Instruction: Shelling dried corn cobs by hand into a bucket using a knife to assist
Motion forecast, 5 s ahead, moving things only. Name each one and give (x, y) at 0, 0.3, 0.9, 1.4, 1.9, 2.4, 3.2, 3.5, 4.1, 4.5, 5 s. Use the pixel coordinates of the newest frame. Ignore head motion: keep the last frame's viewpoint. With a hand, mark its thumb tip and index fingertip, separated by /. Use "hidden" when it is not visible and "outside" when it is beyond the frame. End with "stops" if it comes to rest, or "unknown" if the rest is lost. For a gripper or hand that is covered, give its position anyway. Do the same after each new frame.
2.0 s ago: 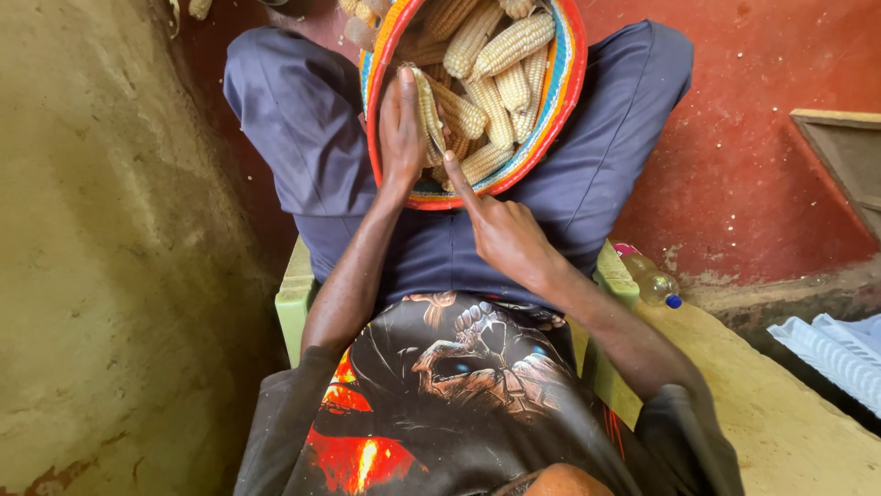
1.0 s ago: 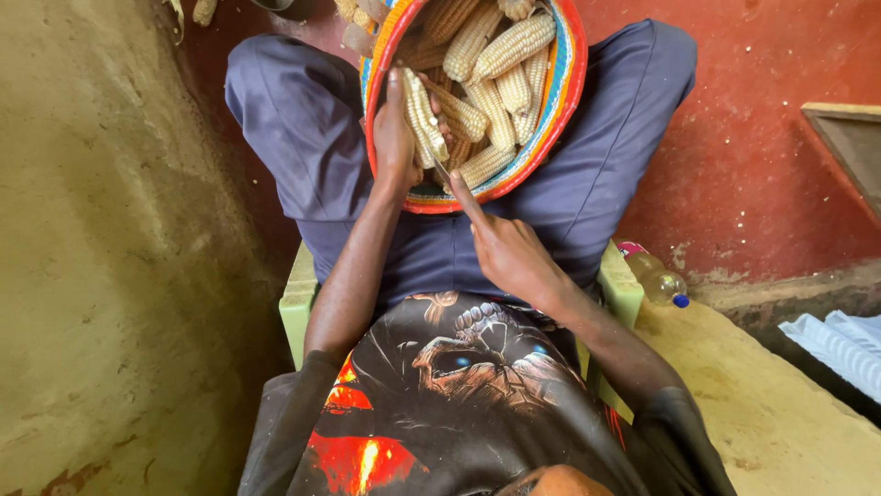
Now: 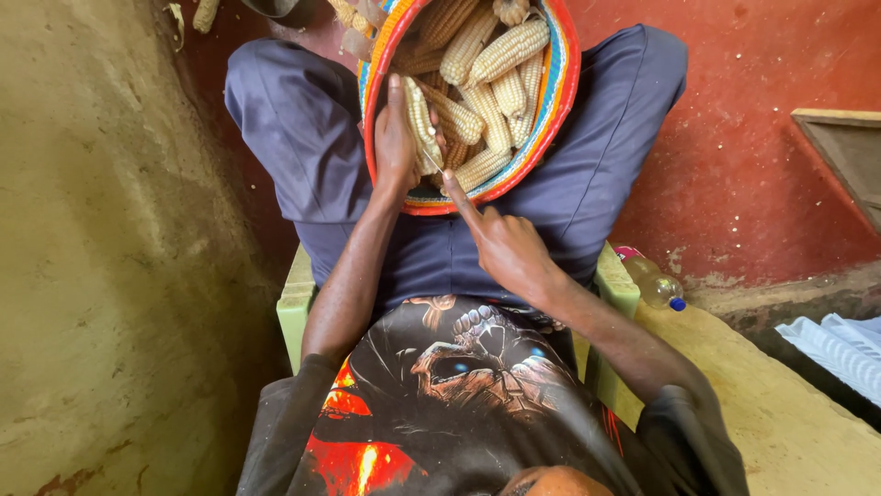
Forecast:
knife with red and white handle: (454, 190) (469, 188) (449, 168) (460, 172) (461, 186) (451, 164) (456, 187) (453, 186) (473, 182) (461, 174) (463, 167)
left hand: (396, 80)/(426, 103) (402, 81)/(431, 100) (402, 87)/(412, 114) (423, 93)/(425, 118) (408, 88)/(429, 111) (416, 93)/(425, 114) (388, 84)/(428, 97) (395, 86)/(425, 109) (425, 91)/(441, 121) (422, 93)/(425, 119) (421, 95)/(427, 117)
right hand: (494, 234)/(451, 179) (498, 228)/(466, 172) (466, 211)/(445, 147) (500, 224)/(456, 160) (469, 206)/(458, 145) (470, 207)/(455, 143) (469, 223)/(452, 166) (481, 223)/(449, 167) (499, 222)/(471, 167) (467, 197)/(462, 135) (468, 189)/(462, 126)

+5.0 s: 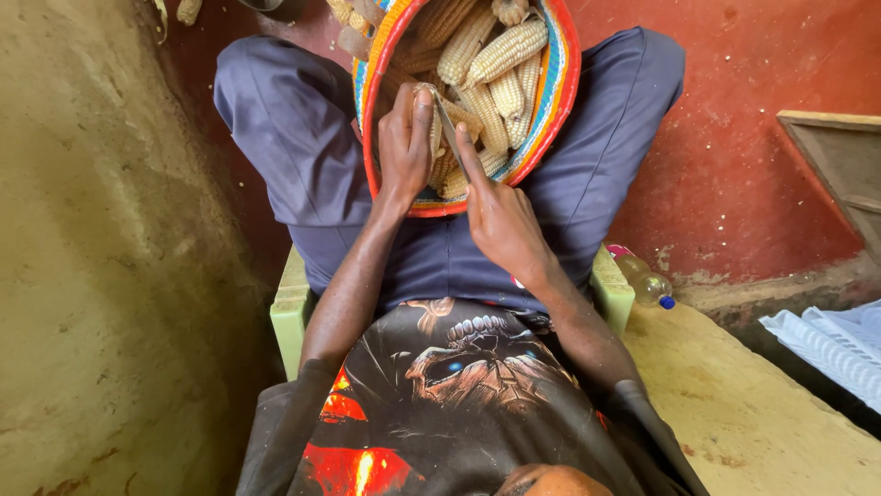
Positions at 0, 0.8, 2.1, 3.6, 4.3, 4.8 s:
partly shelled white corn cob: (435, 134) (436, 134) (439, 123) (428, 132) (427, 119) (424, 116)
knife with red and white handle: (463, 168) (467, 164) (499, 189) (487, 181) (486, 180) (479, 180)
left hand: (422, 95)/(426, 117) (431, 97)/(437, 107) (445, 100)/(441, 77) (445, 100)/(432, 81) (429, 103)/(441, 74) (440, 115)/(424, 60)
right hand: (468, 190)/(463, 127) (480, 197)/(471, 130) (484, 210)/(500, 133) (469, 201)/(485, 135) (468, 211)/(501, 130) (471, 207)/(482, 139)

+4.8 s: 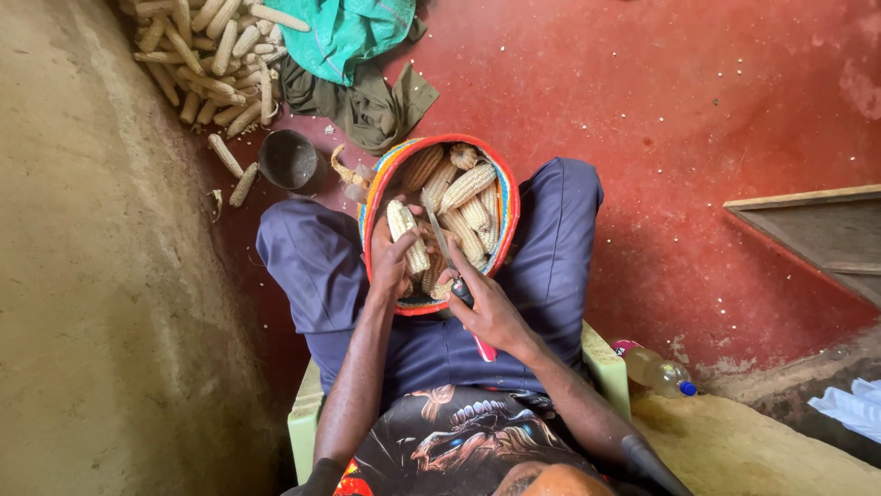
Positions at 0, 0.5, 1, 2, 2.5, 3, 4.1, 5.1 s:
partly shelled white corn cob: (407, 236) (402, 221) (395, 211) (408, 231) (407, 232) (400, 232) (412, 236) (402, 233)
knife with red and white handle: (453, 273) (452, 264) (440, 273) (432, 276) (435, 275) (439, 291) (445, 290) (440, 285)
left hand: (419, 232)/(404, 199) (413, 212)/(390, 184) (382, 189)/(382, 165) (390, 209)/(404, 199) (393, 211)/(401, 204) (375, 209)/(397, 202) (392, 209)/(417, 208) (373, 208)/(403, 203)
right hand: (450, 295)/(450, 243) (451, 290)/(449, 236) (434, 286)/(426, 237) (439, 304)/(420, 255) (452, 312)/(426, 265) (444, 316)/(426, 263) (451, 314)/(426, 263) (453, 312)/(430, 274)

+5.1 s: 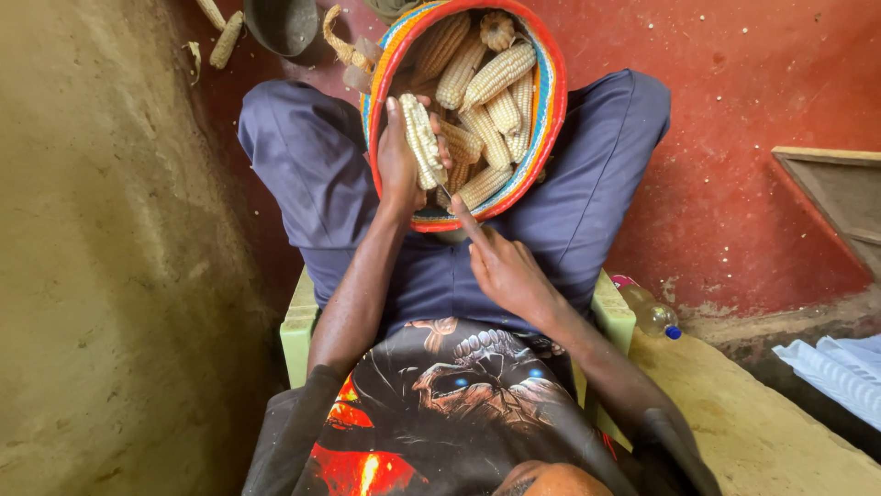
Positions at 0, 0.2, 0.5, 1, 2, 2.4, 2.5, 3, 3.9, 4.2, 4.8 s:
partly shelled white corn cob: (423, 142) (431, 147) (434, 144) (441, 158) (439, 148) (442, 162) (440, 166) (455, 142) (453, 104) (459, 98) (453, 112)
knife with red and white handle: (461, 215) (479, 214) (477, 222) (474, 212) (500, 144) (484, 112) (482, 120) (480, 119) (468, 131) stops
left hand: (390, 104)/(428, 102) (406, 104)/(442, 109) (410, 107)/(437, 104) (416, 120)/(443, 117) (434, 113)/(447, 106) (452, 123)/(456, 129) (455, 130)/(456, 127) (436, 129)/(455, 89) (445, 85)/(459, 84) (461, 111)/(462, 81) (472, 136)/(464, 116)
right hand: (472, 248)/(451, 201) (485, 240)/(479, 214) (473, 245)/(456, 185) (469, 232)/(459, 163) (501, 187)/(507, 133) (489, 149)/(483, 112) (473, 139)/(477, 108) (497, 113)/(484, 96) (495, 95)/(471, 73) (498, 91)/(483, 68) (481, 108)/(470, 87)

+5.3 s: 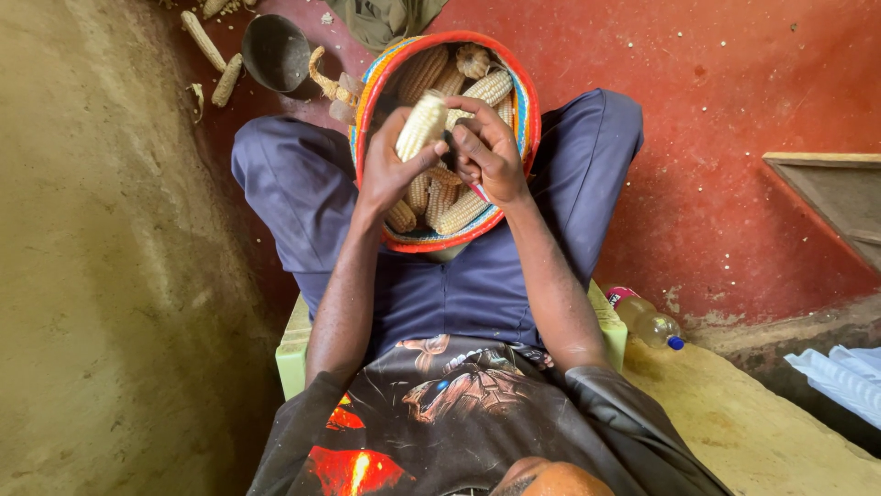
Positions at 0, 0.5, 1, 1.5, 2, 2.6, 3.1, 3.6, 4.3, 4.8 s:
partly shelled white corn cob: (421, 128) (408, 132) (407, 130) (408, 129) (434, 124) (447, 131) (445, 132) (458, 139) (434, 158) (435, 156)
knife with red and white handle: (449, 156) hidden hidden hidden (450, 159) (451, 157) (450, 163) (421, 126) hidden hidden
left hand: (444, 146)/(430, 124) (440, 146)/(419, 117) (442, 144)/(421, 119) (442, 143)/(420, 113) (445, 147)/(439, 117) (436, 143)/(451, 117) (442, 152)/(440, 124) (465, 152)/(449, 130) (422, 112)/(443, 118) (419, 113)/(441, 118)
right hand: (458, 130)/(446, 106) (445, 135)/(435, 115) (444, 137)/(434, 120) (444, 137)/(434, 120) (468, 120)/(454, 98) (481, 111)/(461, 114) (477, 111)/(451, 110) (487, 114)/(478, 134) (443, 131)/(424, 103) (450, 124)/(432, 132)

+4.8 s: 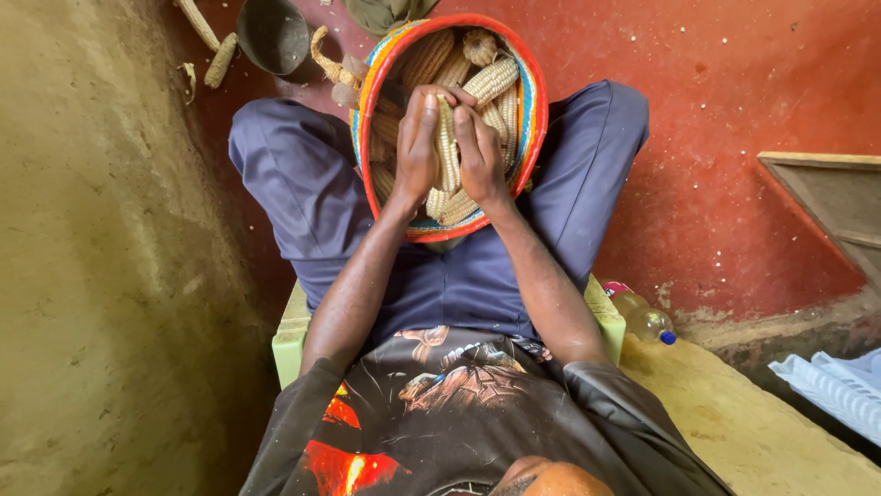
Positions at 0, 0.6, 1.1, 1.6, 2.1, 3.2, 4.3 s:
partly shelled white corn cob: (446, 145) (439, 135) (426, 128) (437, 126) (436, 121) (418, 126) (416, 123)
left hand: (433, 99)/(453, 106) (423, 78)/(449, 88) (396, 65)/(425, 74) (408, 63)/(435, 75) (411, 58)/(437, 70) (383, 71)/(411, 79) (390, 63)/(411, 80)
right hand: (462, 112)/(441, 120) (460, 117)/(443, 140) (439, 125)/(423, 108) (461, 118)/(440, 101) (465, 108)/(442, 106) (452, 129)/(436, 109) (442, 150)/(428, 147)

